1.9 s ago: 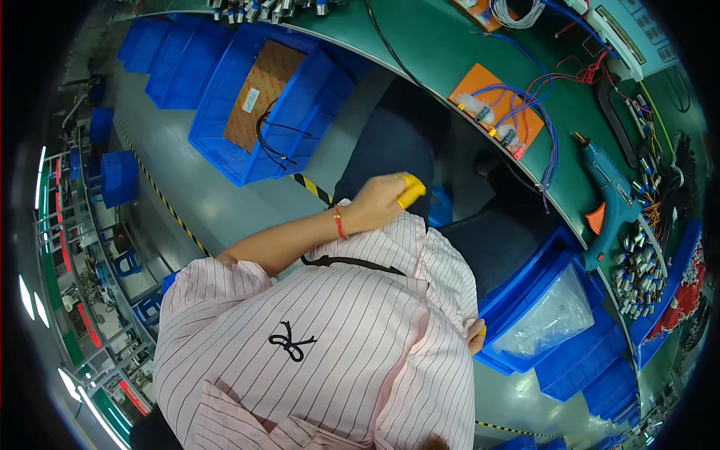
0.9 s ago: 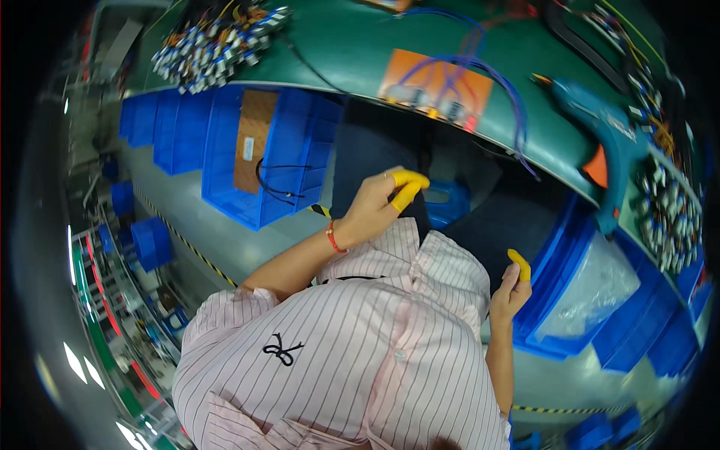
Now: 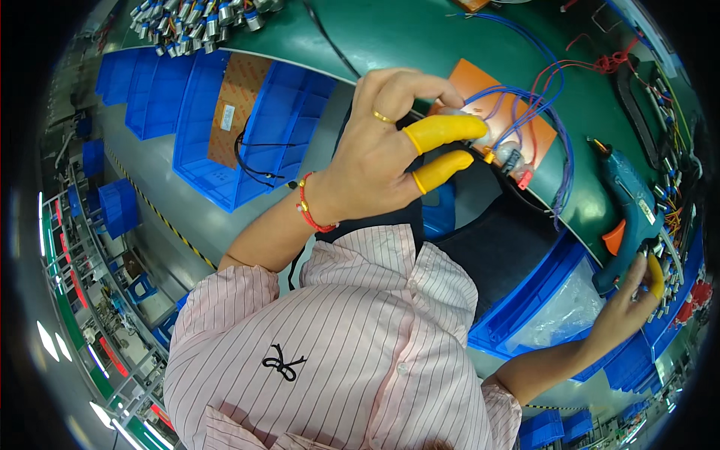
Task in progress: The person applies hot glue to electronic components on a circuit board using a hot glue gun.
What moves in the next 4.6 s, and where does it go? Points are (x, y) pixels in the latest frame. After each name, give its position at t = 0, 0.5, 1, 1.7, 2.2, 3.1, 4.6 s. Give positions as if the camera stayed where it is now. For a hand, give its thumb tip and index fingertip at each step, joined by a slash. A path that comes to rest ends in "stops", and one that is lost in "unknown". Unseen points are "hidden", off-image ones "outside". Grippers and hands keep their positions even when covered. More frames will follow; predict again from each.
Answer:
teal hot glue gun: (633, 205) (633, 197) (639, 220) (653, 236) (597, 231) (595, 227) (594, 224)
left hand: (450, 157)/(467, 126) (458, 173)/(475, 177) (459, 160)/(484, 171) (468, 162)/(489, 171) (469, 165)/(483, 179) (467, 167)/(483, 165) (482, 146)/(503, 158)
right hand: (640, 259)/(648, 256) (627, 217)/(630, 221) (640, 258)/(634, 241) (638, 291)/(640, 237) (591, 288)/(592, 231) (593, 291)/(586, 243) (599, 291)/(587, 243)

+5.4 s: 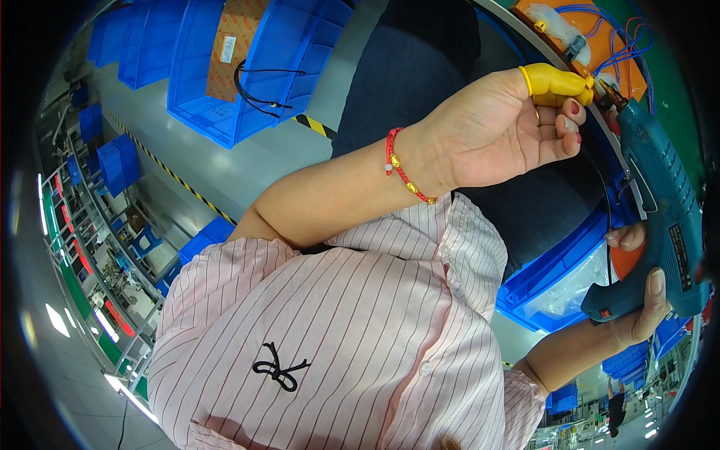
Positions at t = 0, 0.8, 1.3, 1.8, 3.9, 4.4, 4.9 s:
left hand: (555, 71)/(586, 93) (554, 74)/(584, 95) (551, 74)/(582, 96) (551, 99)/(558, 105) (536, 29)/(566, 23) (533, 25)/(562, 22) (534, 42)/(558, 35)

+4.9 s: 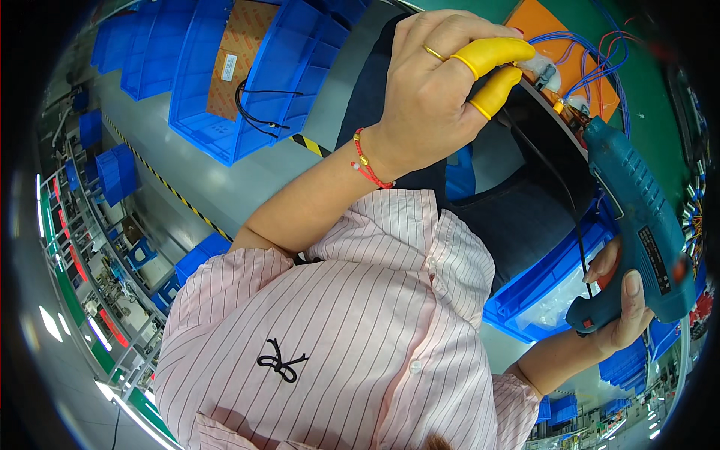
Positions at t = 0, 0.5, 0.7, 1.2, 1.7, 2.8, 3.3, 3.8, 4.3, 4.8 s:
left hand: (510, 69)/(531, 63) (496, 72)/(514, 59) (497, 73)/(515, 60) (510, 59)/(528, 49) (527, 73)/(552, 57) (496, 72)/(508, 41) (495, 73)/(506, 41) unknown

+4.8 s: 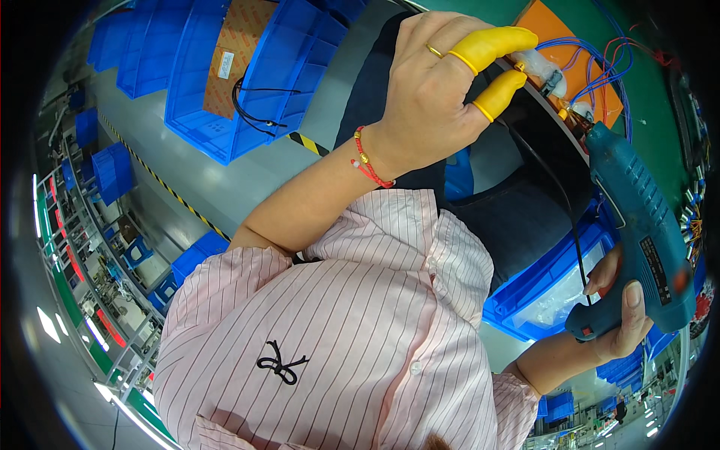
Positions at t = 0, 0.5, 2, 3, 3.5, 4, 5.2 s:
teal hot glue gun: (641, 226) (642, 228) (645, 222) (629, 255) (625, 257) (624, 258) (608, 258)
left hand: (500, 83)/(513, 53) (502, 80)/(513, 49) (506, 84)/(516, 55) (518, 102)/(535, 70) (520, 103)/(535, 68) (521, 105)/(536, 74) (540, 100)/(547, 67)
right hand: (637, 288)/(644, 226) (635, 287)/(647, 226) (636, 289)/(640, 236) (602, 309)/(641, 261) (596, 311)/(636, 266) (599, 312)/(631, 265) (575, 300)/(612, 265)

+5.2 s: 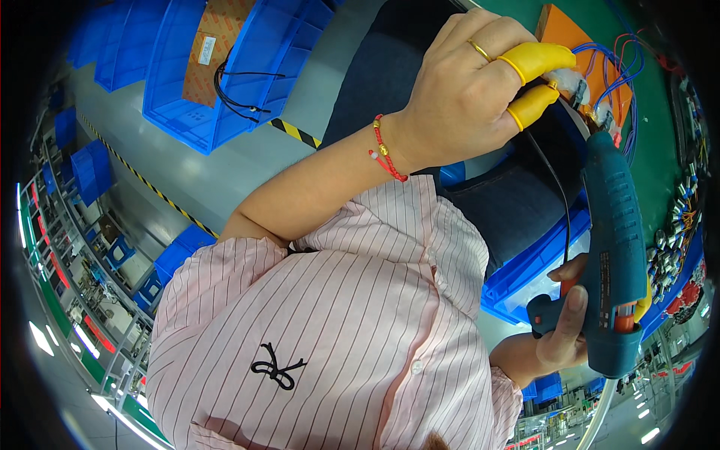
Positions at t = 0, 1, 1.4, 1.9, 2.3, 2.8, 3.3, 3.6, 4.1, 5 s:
teal hot glue gun: (614, 245) (637, 241) (656, 235) (656, 234) (654, 234) (646, 240) (631, 237) (627, 234) stops
orange circuit board with wired connectors: (586, 71) (596, 73) (611, 75) (609, 75) (608, 76) (607, 76) (596, 74) (593, 73) hidden hidden
left hand: (556, 90)/(568, 59) (554, 81)/(584, 61) (571, 72)/(604, 50) unknown
right hand: (585, 285)/(618, 252) (617, 296)/(645, 243) (637, 297)/(660, 242) (636, 297)/(662, 243) (634, 295)/(661, 241) (628, 298)/(656, 249) (617, 288)/(639, 245) (610, 283)/(633, 239) (608, 281)/(636, 243) (613, 283)/(637, 240)

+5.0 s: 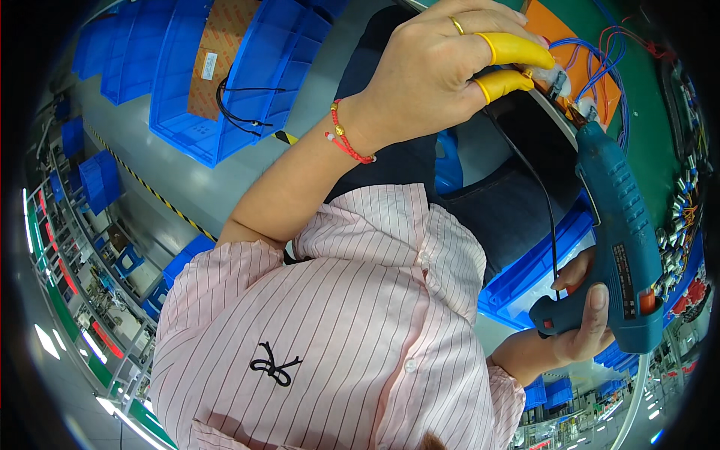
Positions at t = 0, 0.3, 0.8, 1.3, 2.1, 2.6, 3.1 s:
teal hot glue gun: (621, 231) (621, 230) (626, 233) (628, 237) (635, 226) (627, 238) (623, 236)
right hand: (603, 287)/(631, 241) (598, 286)/(628, 240) (601, 291)/(632, 245) (607, 294)/(635, 247) (622, 283)/(640, 234) (611, 290)/(631, 244) (607, 287)/(631, 250)

